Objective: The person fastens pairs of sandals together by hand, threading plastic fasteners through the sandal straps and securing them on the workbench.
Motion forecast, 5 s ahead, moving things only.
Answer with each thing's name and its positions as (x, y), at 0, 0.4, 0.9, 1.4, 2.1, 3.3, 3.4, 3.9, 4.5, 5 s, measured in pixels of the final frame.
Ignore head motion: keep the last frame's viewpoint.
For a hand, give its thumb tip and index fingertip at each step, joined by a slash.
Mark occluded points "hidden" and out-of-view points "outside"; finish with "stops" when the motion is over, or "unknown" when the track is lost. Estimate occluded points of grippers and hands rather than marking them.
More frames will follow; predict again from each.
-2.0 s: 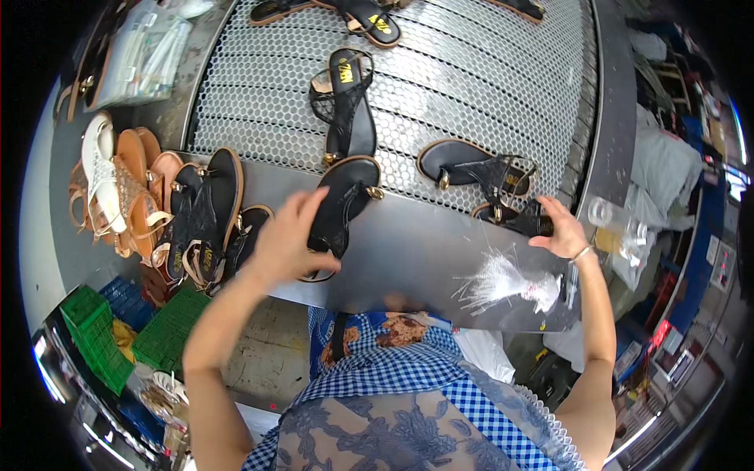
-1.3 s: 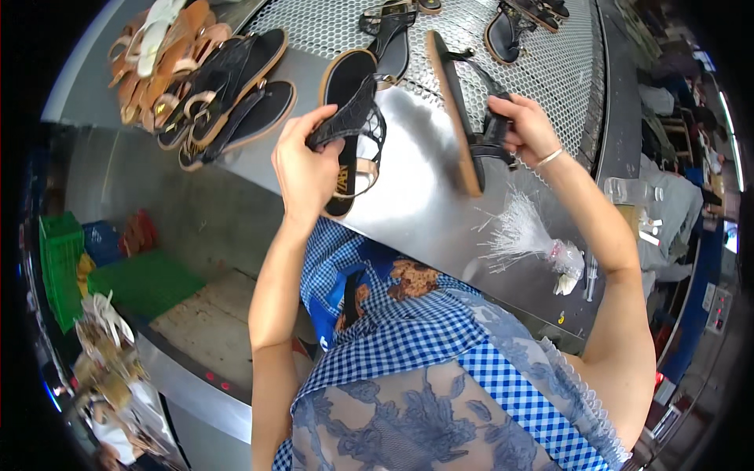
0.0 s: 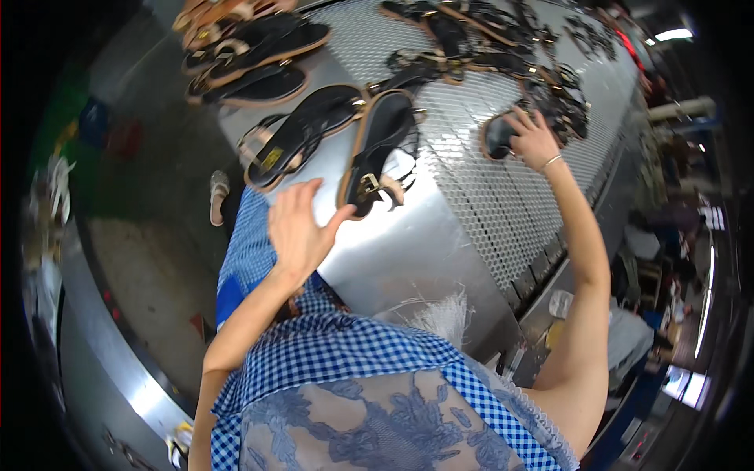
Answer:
black thong sandal: (379, 151) (354, 152) (341, 153) (331, 159) (355, 161) (354, 160) (356, 158) (346, 166) (336, 178) hidden
black thong sandal: (507, 133) (500, 150) (390, 204) (392, 200) (411, 188) (413, 182) (414, 181) (412, 179) (370, 217) hidden
black thong sandal: (409, 74) (409, 74) (409, 74) (409, 74) (409, 74) (409, 74) (409, 74) (409, 74) (409, 74) (445, 63)
black thong sandal: hidden hidden hidden hidden hidden (410, 30) (410, 30) (410, 30) (410, 30) (472, 29)
left hand: (346, 209)/(320, 186) (340, 200)/(323, 191) (327, 205)/(301, 197) (316, 211)/(290, 201) (346, 240)/(352, 236) (376, 228)/(382, 210) (377, 231)/(383, 206) (377, 233)/(381, 208) (317, 211)/(316, 172) unknown
right hand: (519, 151)/(518, 146) (508, 119)/(507, 125) (428, 198)/(428, 202) (392, 229)/(392, 230) (370, 231)/(370, 229) (399, 227)/(392, 221) (394, 230)/(388, 224) (396, 231)/(398, 227) (409, 100)/(409, 54) (472, 59)/(479, 47)

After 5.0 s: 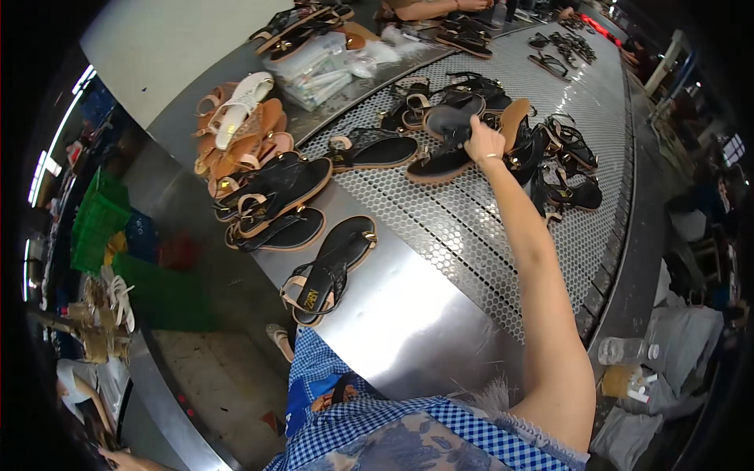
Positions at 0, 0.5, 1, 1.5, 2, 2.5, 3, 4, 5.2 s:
black thong sandal: (445, 160) (455, 170) (417, 303) (436, 306) (417, 328) (432, 327) (432, 327) (422, 320) (414, 320)
black thong sandal: (456, 119) (532, 166) (425, 265) (375, 259) (391, 278) (385, 296) (385, 296) (379, 292) (385, 299)
right hand: (470, 142)/(472, 126) (504, 141)/(489, 141) (472, 251)/(455, 251) (505, 250)/(489, 249) (451, 279)/(442, 267) (508, 339)/(512, 336) (517, 313)/(514, 318) (420, 341)/(425, 340) (429, 341)/(426, 337)

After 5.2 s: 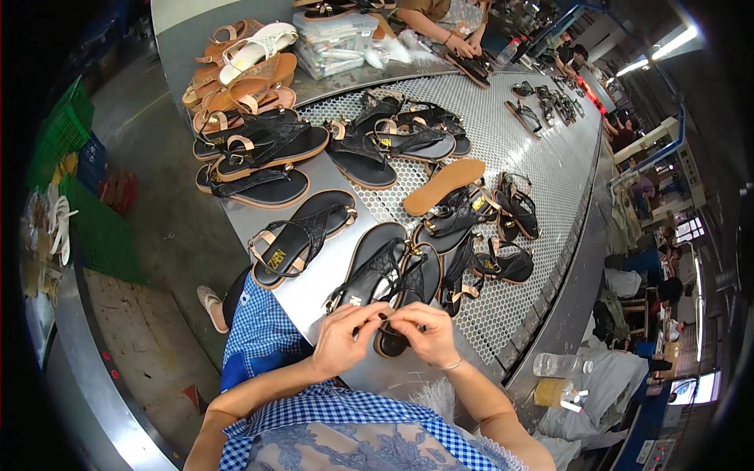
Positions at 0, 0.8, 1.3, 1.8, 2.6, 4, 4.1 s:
black thong sandal: (412, 288) (413, 290) (429, 302) hidden hidden hidden hidden
black thong sandal: (370, 271) (368, 274) (393, 269) hidden hidden hidden hidden
black sandal with tan sole: (444, 186) (444, 186) (437, 188) (468, 172) (503, 155) stops
left hand: (375, 323)/(383, 305) (377, 327)/(381, 311) (399, 308)/(398, 284) unknown
right hand: (395, 322)/(392, 318) (385, 331)/(386, 322) (422, 236)/(416, 223) (512, 140)/(541, 99) (674, 306)/(726, 244) unknown

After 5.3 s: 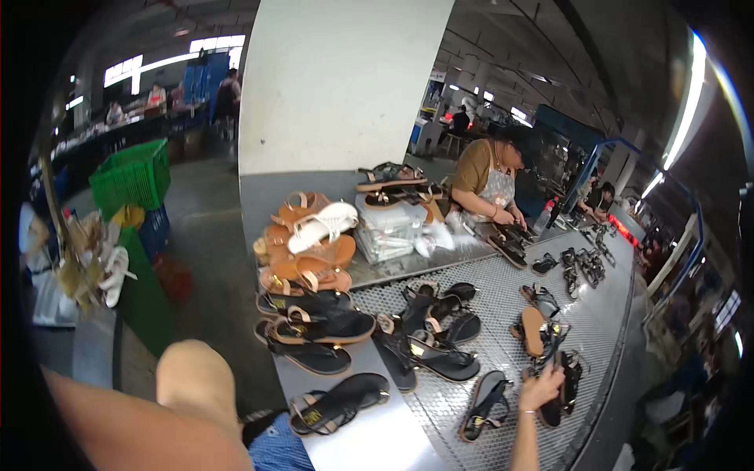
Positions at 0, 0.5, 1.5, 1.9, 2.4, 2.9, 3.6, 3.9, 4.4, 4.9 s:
black thong sandal: (416, 312) (416, 306) (446, 344) (381, 406) (370, 409) (362, 411) (377, 418) (373, 420) (382, 416) (66, 363)
black thong sandal: (395, 359) (395, 359) (467, 442) (401, 457) (401, 457) (402, 452) (413, 455) (411, 457) (416, 460) hidden
black thong sandal: (445, 357) (460, 343) (484, 364) stops
left hand: (223, 439)/(196, 331) (389, 310)/(414, 298) (439, 360)/(430, 326) (384, 438)/(392, 413) outside (342, 464)/(335, 461) (375, 468)/(383, 463) outside/(374, 454) outside/(409, 465) unknown
right hand: (529, 377)/(547, 366) (476, 359)/(481, 338) (509, 422)/(497, 419) outside/(464, 464) outside outside outside outside/(387, 470) (474, 430)/(482, 417) (505, 381)/(526, 362)

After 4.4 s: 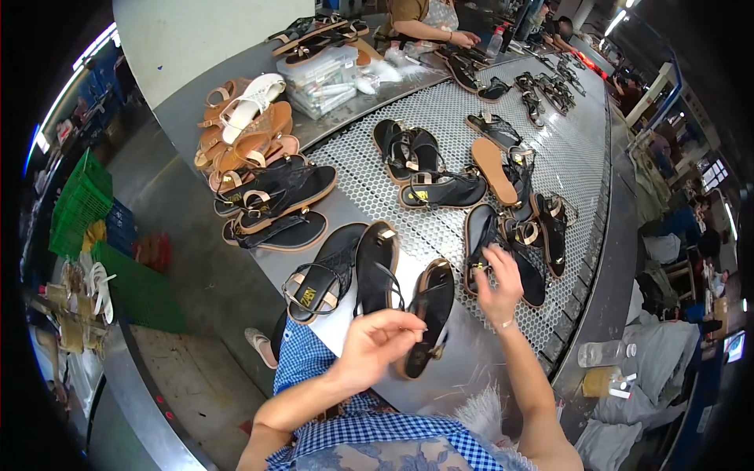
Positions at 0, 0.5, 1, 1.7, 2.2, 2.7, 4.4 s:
black thong sandal: (326, 272) (326, 272) (333, 267) (345, 286) (345, 286) (352, 281) (119, 363)
black thong sandal: (377, 273) (93, 401) outside hidden hidden hidden hidden
black thong sandal: (428, 316) (87, 422) hidden hidden hidden hidden hidden
black thong sandal: (442, 191) (442, 191) (468, 217) (397, 314) (397, 314) (406, 298) (92, 379)
black thong sandal: (424, 153) (424, 153) (424, 153) (424, 153) (424, 153) (424, 153) (410, 188)
right hand: (480, 269)/(486, 252) (500, 212)/(518, 189) (494, 211)/(489, 222) (461, 360)/(462, 354) (470, 345)/(469, 347) (376, 334)/(377, 332) (403, 197)/(409, 161)

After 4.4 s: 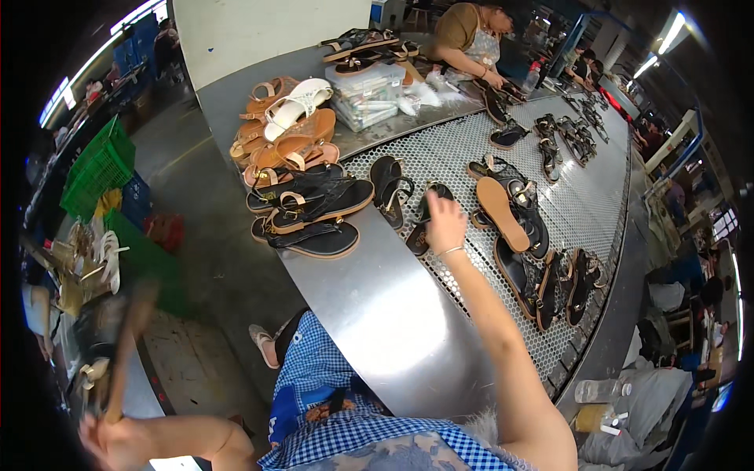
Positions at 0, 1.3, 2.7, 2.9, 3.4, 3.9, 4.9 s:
black thong sandal: (389, 188) (405, 246) (356, 292) (359, 289) (354, 294) (360, 291) (369, 301)
black thong sandal: (430, 218) (463, 302) (413, 320) (413, 311) (409, 320) (412, 314) (418, 318)
left hand: (89, 406)/(78, 400) (407, 233)/(404, 232) (390, 328)/(396, 323) (366, 315)/(367, 315) (365, 337)/(365, 333) (386, 337)/(392, 329) (368, 338)/(356, 313)
right hand: (421, 225)/(431, 192) (466, 324)/(470, 320) (443, 323)/(444, 326) (421, 324)/(423, 322) (410, 343)/(408, 340) (404, 346)/(403, 341) (421, 326)/(421, 319)

